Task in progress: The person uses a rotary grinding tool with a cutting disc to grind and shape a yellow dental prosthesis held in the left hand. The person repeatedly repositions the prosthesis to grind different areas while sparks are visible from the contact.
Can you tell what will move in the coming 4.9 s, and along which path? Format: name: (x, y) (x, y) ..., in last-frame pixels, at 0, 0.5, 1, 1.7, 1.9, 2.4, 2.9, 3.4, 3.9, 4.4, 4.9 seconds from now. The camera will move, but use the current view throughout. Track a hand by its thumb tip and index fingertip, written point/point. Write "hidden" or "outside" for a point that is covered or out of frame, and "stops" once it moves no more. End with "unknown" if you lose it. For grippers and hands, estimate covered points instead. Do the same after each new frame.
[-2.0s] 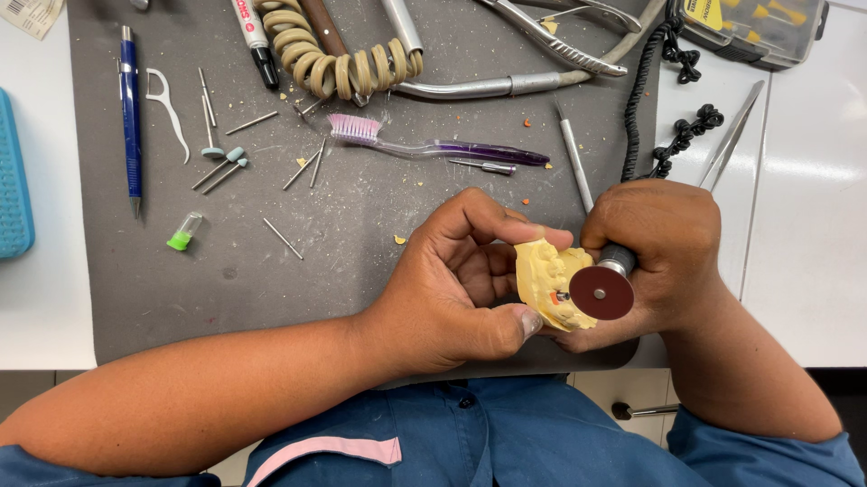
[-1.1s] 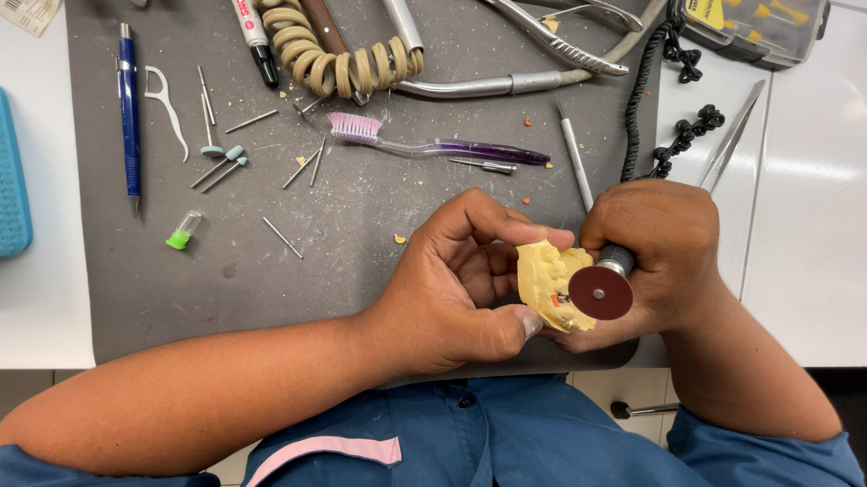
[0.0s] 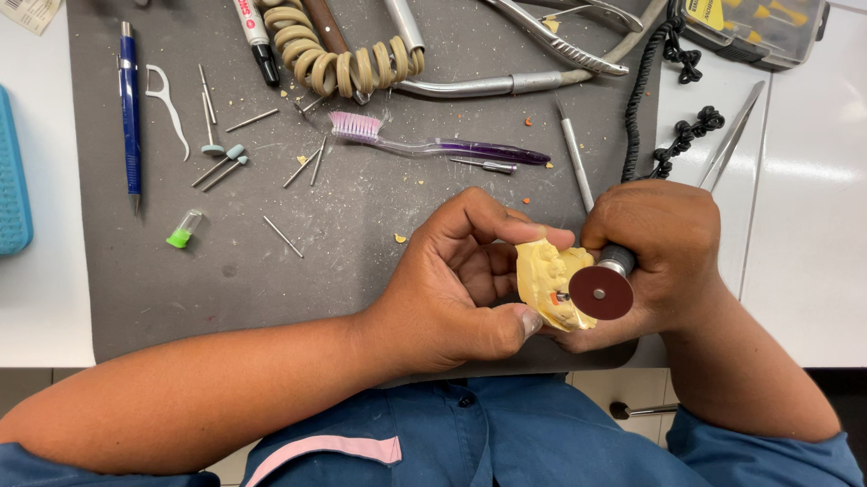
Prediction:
yellow dental model with metal posts: (550, 284) (552, 284) (552, 284) (552, 282) (552, 281) (555, 282) (555, 283) (555, 283) (557, 282) (553, 277) (547, 261)
rotary grinding tool with red cutting disc: (614, 266) (615, 268) (615, 266) (614, 266) (615, 264) (617, 261) (616, 264) (617, 265) (618, 264) (614, 254) (623, 230)
left hand: (530, 318)/(524, 240) (533, 317)/(526, 243) (531, 317)/(525, 240) (533, 313)/(529, 239) (533, 312)/(529, 239) (532, 312)/(528, 238) (534, 314)/(532, 239) (535, 315)/(533, 240) (539, 314)/(535, 240) (533, 307)/(527, 233) (536, 306)/(490, 243)
right hand: (541, 307)/(602, 256) (539, 319)/(599, 257) (542, 314)/(600, 255) (540, 305)/(602, 255) (541, 315)/(597, 253) (545, 307)/(603, 251) (542, 312)/(602, 254) (539, 307)/(605, 258) (539, 303)/(605, 258) (545, 298)/(604, 252) (550, 283)/(609, 242)

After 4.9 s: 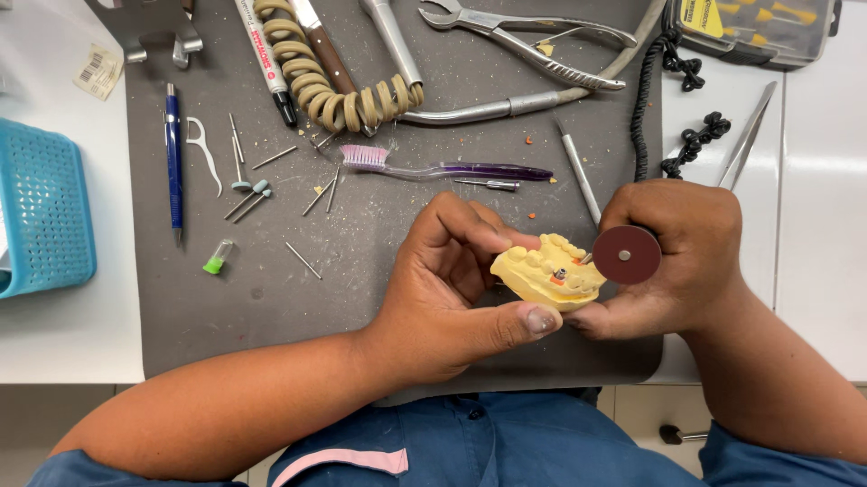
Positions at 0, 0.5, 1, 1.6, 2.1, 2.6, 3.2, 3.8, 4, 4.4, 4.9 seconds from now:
yellow dental model with metal posts: (550, 273) (544, 261) (548, 264) (534, 261) (524, 257) (520, 257) (521, 257) stops
rotary grinding tool with red cutting disc: (631, 239) (627, 238) (633, 242) (620, 253) (604, 251) (600, 252) (597, 253) (601, 250) (603, 247) stops
left hand: (541, 317)/(495, 258) (528, 312)/(487, 277) (524, 302)/(488, 270) (526, 317)/(489, 271) (521, 312)/(490, 269) (519, 312)/(492, 275) stops
right hand: (560, 293)/(618, 251) (555, 295)/(610, 247) (556, 300)/(614, 249) (546, 302)/(607, 254) (538, 294)/(604, 258) (541, 294)/(600, 258) (543, 302)/(601, 259) (545, 297)/(597, 256) stops

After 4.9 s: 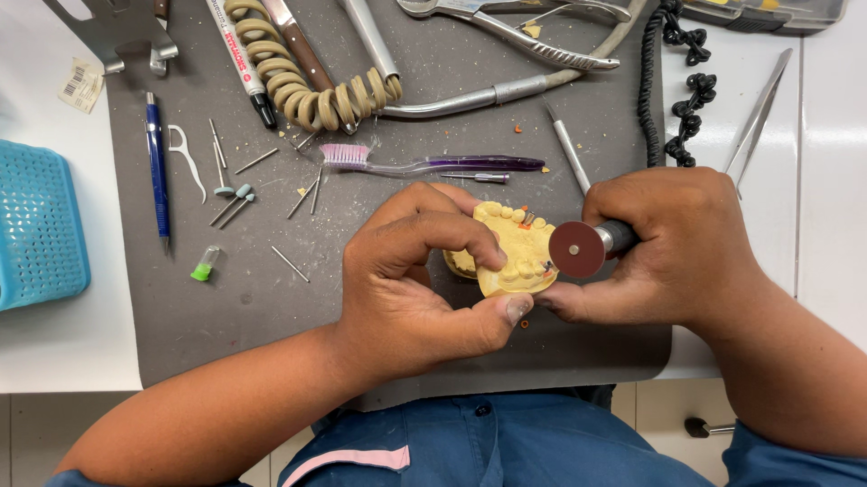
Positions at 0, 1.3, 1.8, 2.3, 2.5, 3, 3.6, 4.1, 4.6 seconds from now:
left hand: (514, 307)/(486, 269) (515, 308)/(492, 273) (517, 310)/(493, 274) (520, 310)/(496, 274) (520, 310)/(496, 274) (517, 303)/(494, 267) (511, 292)/(489, 257) (520, 317)/(494, 284) (524, 321)/(498, 290)

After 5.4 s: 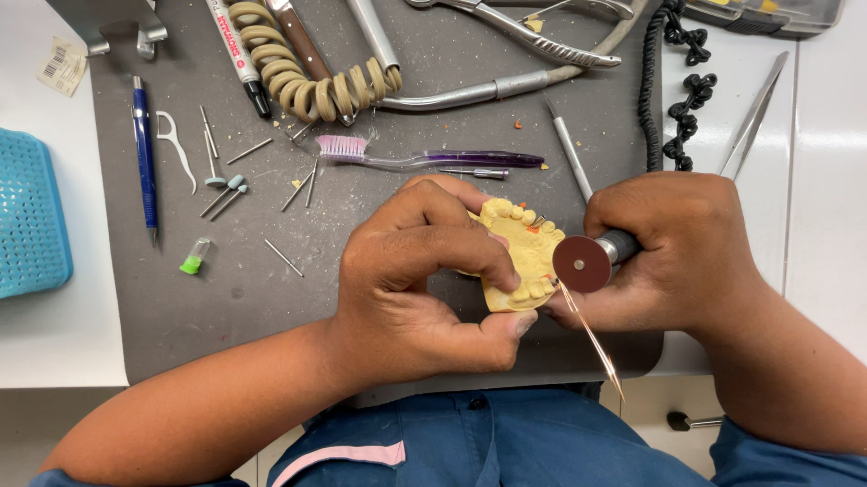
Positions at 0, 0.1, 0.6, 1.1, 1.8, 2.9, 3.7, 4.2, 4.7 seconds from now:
yellow dental model with metal posts: (522, 254) (521, 254) (523, 254) (526, 253) (526, 253) (530, 265) (539, 280) (544, 287) (545, 285)
rotary grinding tool with red cutting disc: (610, 250) (611, 249) (613, 248) (619, 246) (618, 250) (624, 254) (621, 269) (610, 257) (614, 257)
left hand: (519, 319)/(493, 291) (522, 318)/(496, 290) (521, 320)/(497, 290) (525, 312)/(500, 280) (520, 313)/(498, 280) (506, 308)/(485, 265) (516, 311)/(527, 222) (517, 318)/(537, 228) (520, 316)/(537, 228)
right hand: (547, 284)/(608, 255) (548, 285)/(612, 256) (547, 288)/(610, 255) (552, 283)/(612, 251) (549, 288)/(612, 256) (544, 311)/(618, 258) (533, 353)/(615, 267) (542, 360)/(606, 259) (543, 357)/(608, 258)

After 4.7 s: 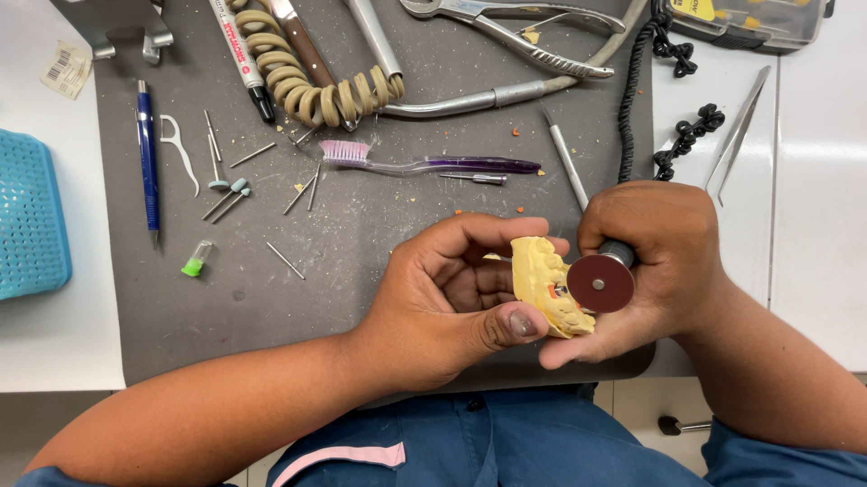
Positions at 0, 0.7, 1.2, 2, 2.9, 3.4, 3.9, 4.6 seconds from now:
left hand: (523, 317)/(537, 231) (528, 318)/(540, 231) (532, 316)/(543, 232) (533, 320)/(544, 231) (538, 323)/(548, 234) stops

